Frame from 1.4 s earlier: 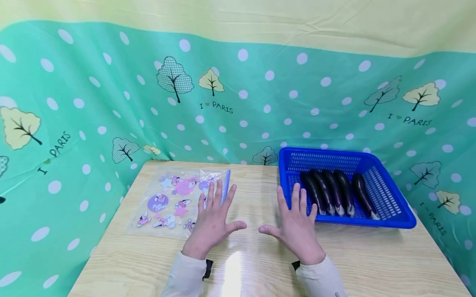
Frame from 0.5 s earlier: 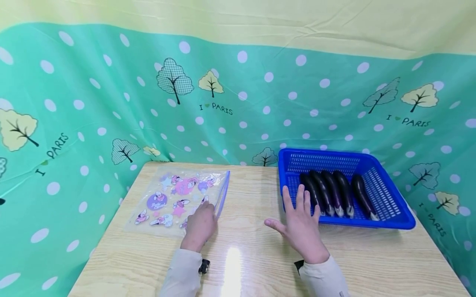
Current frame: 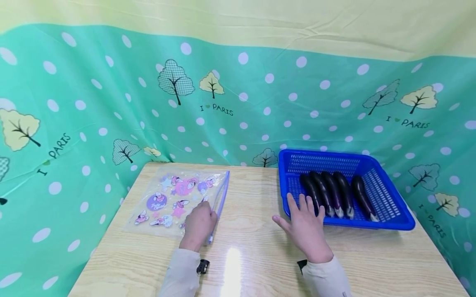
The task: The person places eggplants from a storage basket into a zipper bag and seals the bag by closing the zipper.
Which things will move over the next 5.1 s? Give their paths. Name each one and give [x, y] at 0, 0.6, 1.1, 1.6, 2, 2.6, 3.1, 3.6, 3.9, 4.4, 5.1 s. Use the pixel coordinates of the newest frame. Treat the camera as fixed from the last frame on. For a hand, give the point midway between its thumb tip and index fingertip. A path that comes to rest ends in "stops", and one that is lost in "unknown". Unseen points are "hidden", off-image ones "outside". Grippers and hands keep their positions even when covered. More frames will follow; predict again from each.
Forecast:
dark purple eggplant: [311, 191] [311, 191] [311, 191] [311, 191] [311, 191] [311, 191] [309, 190] [302, 186] [301, 185] [301, 184] [304, 172]
left hand: [207, 216] [201, 200] stops
right hand: [280, 205] [286, 206] [297, 202] [315, 198] [313, 193] [312, 196] [307, 189] [301, 188] [303, 190] [306, 185] [312, 171]

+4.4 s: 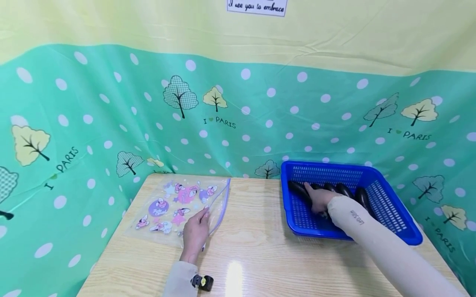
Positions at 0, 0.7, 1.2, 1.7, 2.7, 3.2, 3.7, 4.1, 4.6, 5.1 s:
dark purple eggplant: [304, 195] [307, 183] [303, 181] [303, 180] [306, 166] [294, 174] [271, 191] [248, 206] [231, 209] [227, 205]
right hand: [308, 196] [314, 181] [304, 182] [303, 176] [309, 163] [299, 173] [274, 189] [252, 206] [235, 209] [231, 207]

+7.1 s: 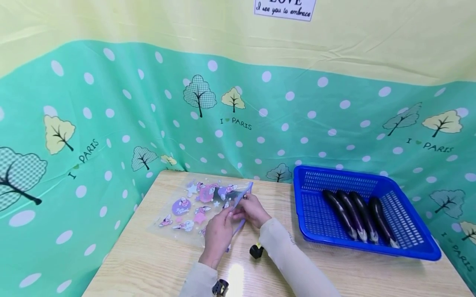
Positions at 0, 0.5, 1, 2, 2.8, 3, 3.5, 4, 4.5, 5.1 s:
dark purple eggplant: [341, 213] [341, 213] [341, 213] hidden [338, 211] [329, 208] [322, 197] [318, 188] stops
left hand: [230, 211] [230, 212] [231, 217] [231, 220] stops
right hand: [230, 201] [232, 202] [238, 208] [304, 200] [340, 226] [339, 227] [332, 204] [325, 191] [318, 186] [320, 189]

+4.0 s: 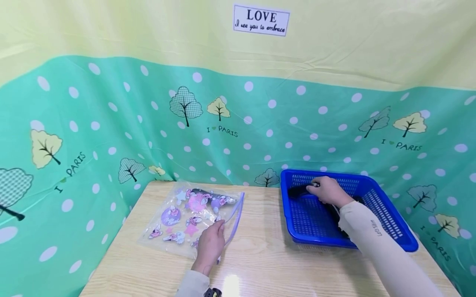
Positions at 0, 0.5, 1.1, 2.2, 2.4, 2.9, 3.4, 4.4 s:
dark purple eggplant: [303, 189] [301, 189] [301, 190] [300, 179] [291, 186] [262, 208] [242, 222] [224, 211]
right hand: [310, 192] [303, 188] [305, 190] [306, 181] [296, 187] [265, 211] [244, 224] [227, 220]

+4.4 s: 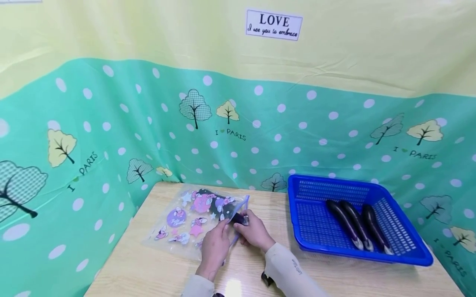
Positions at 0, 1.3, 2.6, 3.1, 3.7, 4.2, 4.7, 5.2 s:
dark purple eggplant: [231, 214] [219, 209] stops
dark purple eggplant: [344, 223] [344, 223] [346, 222] [341, 221] [321, 208] [312, 200] [308, 197] [308, 192]
right hand: [233, 223] [230, 225] [341, 216] [346, 233] [330, 213] [320, 203] [312, 195] [314, 190]

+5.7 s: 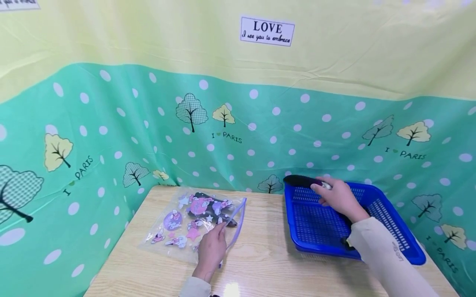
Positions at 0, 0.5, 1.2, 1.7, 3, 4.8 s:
dark purple eggplant: [306, 182] [264, 225] [234, 230] [225, 219] [210, 219] [207, 220]
dark purple eggplant: [350, 222] [350, 222] [350, 222] [350, 222] [350, 222] [319, 206]
right hand: [311, 184] [270, 226] [239, 233] [230, 221] [224, 227] [328, 216]

